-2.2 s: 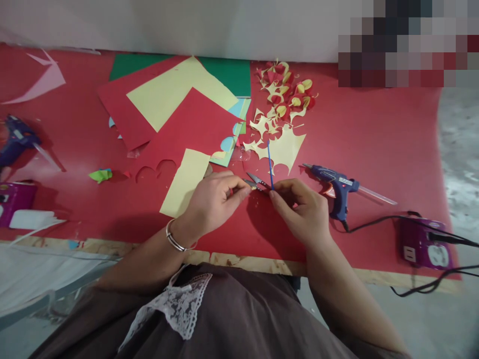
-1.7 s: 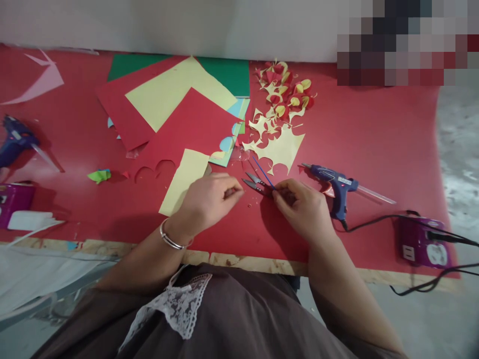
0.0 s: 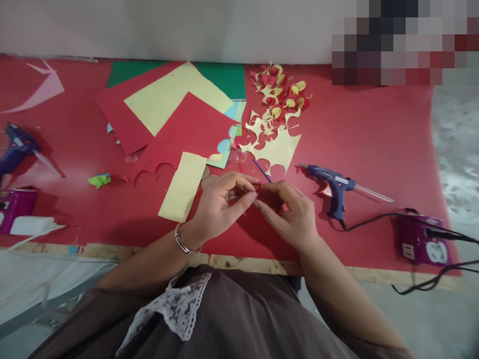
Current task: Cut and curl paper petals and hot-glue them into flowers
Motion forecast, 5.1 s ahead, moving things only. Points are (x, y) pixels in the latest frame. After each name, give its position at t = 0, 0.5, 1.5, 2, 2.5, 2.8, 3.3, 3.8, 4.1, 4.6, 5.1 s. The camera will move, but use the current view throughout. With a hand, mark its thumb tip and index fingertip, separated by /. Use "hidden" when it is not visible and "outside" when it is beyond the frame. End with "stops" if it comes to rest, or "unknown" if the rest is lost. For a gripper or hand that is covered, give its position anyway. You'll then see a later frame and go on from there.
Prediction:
red and yellow paper flower: (257, 191) (257, 191) (258, 196) (253, 200) (252, 198) (248, 199) (247, 199) (243, 207) (246, 204) (251, 196) (252, 195)
left hand: (257, 194)/(254, 196) (259, 197)/(247, 189) (256, 200)/(252, 188) (244, 199)/(256, 191) (243, 196)/(249, 197) (238, 198)/(246, 199) (242, 194)/(250, 182) (250, 199)/(251, 190) (254, 193)/(253, 185) (245, 193)/(244, 193) (245, 197)/(249, 195)
right hand: (256, 200)/(259, 195) (258, 200)/(256, 193) (266, 200)/(259, 197) (261, 202)/(255, 200) (261, 199)/(254, 199) (255, 200)/(250, 202) (255, 200)/(249, 203) (252, 208)/(241, 204) (254, 207)/(249, 204) (258, 199)/(257, 195) (259, 198)/(256, 195)

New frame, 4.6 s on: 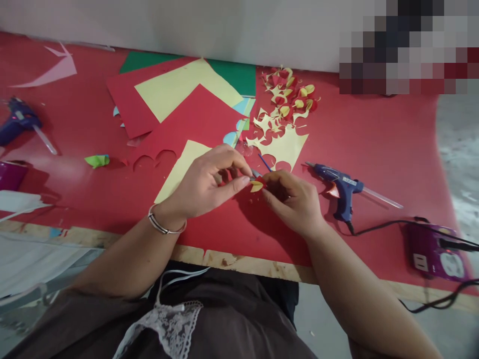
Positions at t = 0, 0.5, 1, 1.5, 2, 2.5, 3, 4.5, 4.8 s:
left hand: (252, 178)/(250, 179) (250, 186)/(254, 184) (254, 189)/(252, 186) (253, 190)/(252, 186) (253, 192)/(251, 187) (245, 189)/(249, 188) (249, 187)/(250, 189) (245, 190)/(246, 195) (245, 189)/(245, 194)
right hand: (263, 191)/(262, 187) (264, 190)/(261, 187) (262, 191)/(260, 188) (261, 191)/(258, 188) (260, 192)/(258, 188) (258, 192)/(256, 190) (259, 191)/(255, 191) stops

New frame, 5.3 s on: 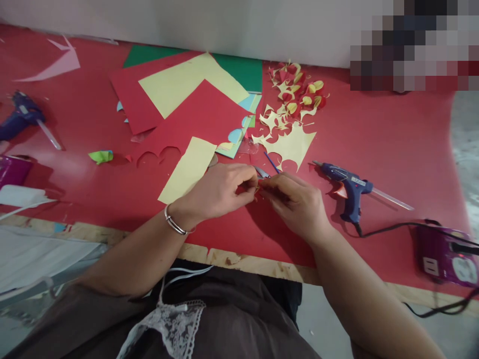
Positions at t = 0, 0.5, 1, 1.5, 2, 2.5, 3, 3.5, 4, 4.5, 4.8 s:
red and yellow paper flower: (258, 185) (260, 186) (261, 184) (260, 181) (259, 181) (259, 180) (267, 178) (270, 161) (269, 163) (273, 169) (273, 169)
blue hot glue gun: (351, 185) (351, 185) (351, 185) (351, 185) (351, 185) (351, 185) (351, 185) (348, 182) (342, 180) (324, 176) (324, 176)
left hand: (250, 187)/(250, 192) (251, 186)/(252, 190) (252, 185)/(253, 190) (251, 183)/(250, 189) (250, 187)/(248, 192) (250, 185)/(249, 191) (257, 180)/(258, 185) (260, 165)/(261, 169) (262, 167)/(260, 167) (266, 172)/(263, 173) (265, 171)/(263, 172)
right hand: (264, 190)/(259, 190) (267, 188)/(262, 189) (268, 186)/(262, 188) (267, 186)/(257, 187) (267, 187)/(256, 188) (266, 185)/(256, 186) (273, 183)/(265, 184) (335, 194)/(356, 195) (332, 195)/(353, 197) (315, 199)/(336, 196) (316, 198)/(335, 197)

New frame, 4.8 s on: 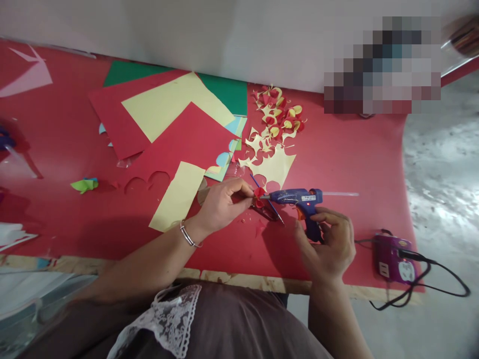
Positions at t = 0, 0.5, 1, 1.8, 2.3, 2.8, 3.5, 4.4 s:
red and yellow paper flower: (258, 196) (258, 197) (258, 196) (258, 197) (261, 197) (238, 170) (236, 197) (243, 201)
blue hot glue gun: (302, 200) (303, 201) (303, 201) (304, 201) (307, 201) (321, 200) stops
left hand: (252, 198)/(250, 200) (251, 198)/(250, 200) (250, 198)/(250, 200) (251, 199)/(250, 200) (258, 199)/(252, 200) (241, 179)/(224, 174) (227, 198)/(226, 201) (234, 202)/(232, 208)
right hand: (296, 220)/(311, 220) (298, 221)/(310, 220) (301, 220)/(310, 222) (301, 220)/(311, 221) (302, 223)/(314, 223) (314, 217)/(329, 218) (247, 221)/(243, 219) (256, 208)/(254, 212)

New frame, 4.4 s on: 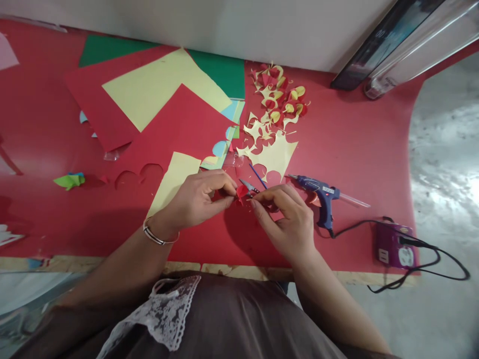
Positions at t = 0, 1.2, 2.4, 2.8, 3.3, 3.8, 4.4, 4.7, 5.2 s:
red and yellow paper flower: (242, 193) (244, 195) (249, 192) (254, 189) (285, 162) (313, 113) (314, 110) stops
left hand: (233, 194)/(231, 201) (235, 197)/(234, 205) (241, 193)/(242, 196) (247, 195)/(252, 194) (243, 192)/(249, 191) (238, 189)/(243, 190) (239, 190)/(244, 190) (205, 164)/(210, 162) (264, 154)/(265, 149)
right hand: (256, 200)/(254, 205) (254, 203)/(252, 209) (263, 202)/(259, 205) (265, 199)/(263, 202) (297, 168)/(294, 173) (322, 121)/(321, 121) (311, 136)/(311, 139) (276, 179)/(274, 184) (282, 197)/(280, 197)

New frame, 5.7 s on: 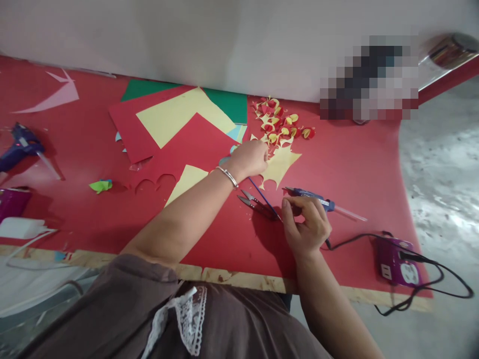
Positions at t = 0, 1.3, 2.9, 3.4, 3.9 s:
scalloped yellow paper scrap: (280, 164) (201, 131) (241, 173) stops
round brown disc template: hidden (206, 176) (246, 184) stops
left hand: (262, 162)/(264, 164) (207, 150)/(195, 154) (249, 186)/(231, 197) (246, 174)/(219, 195) (255, 191)/(237, 197)
right hand: (286, 203)/(284, 205) (209, 186)/(208, 180) (256, 183)/(262, 181) (253, 185)/(262, 197) (253, 186)/(263, 200)

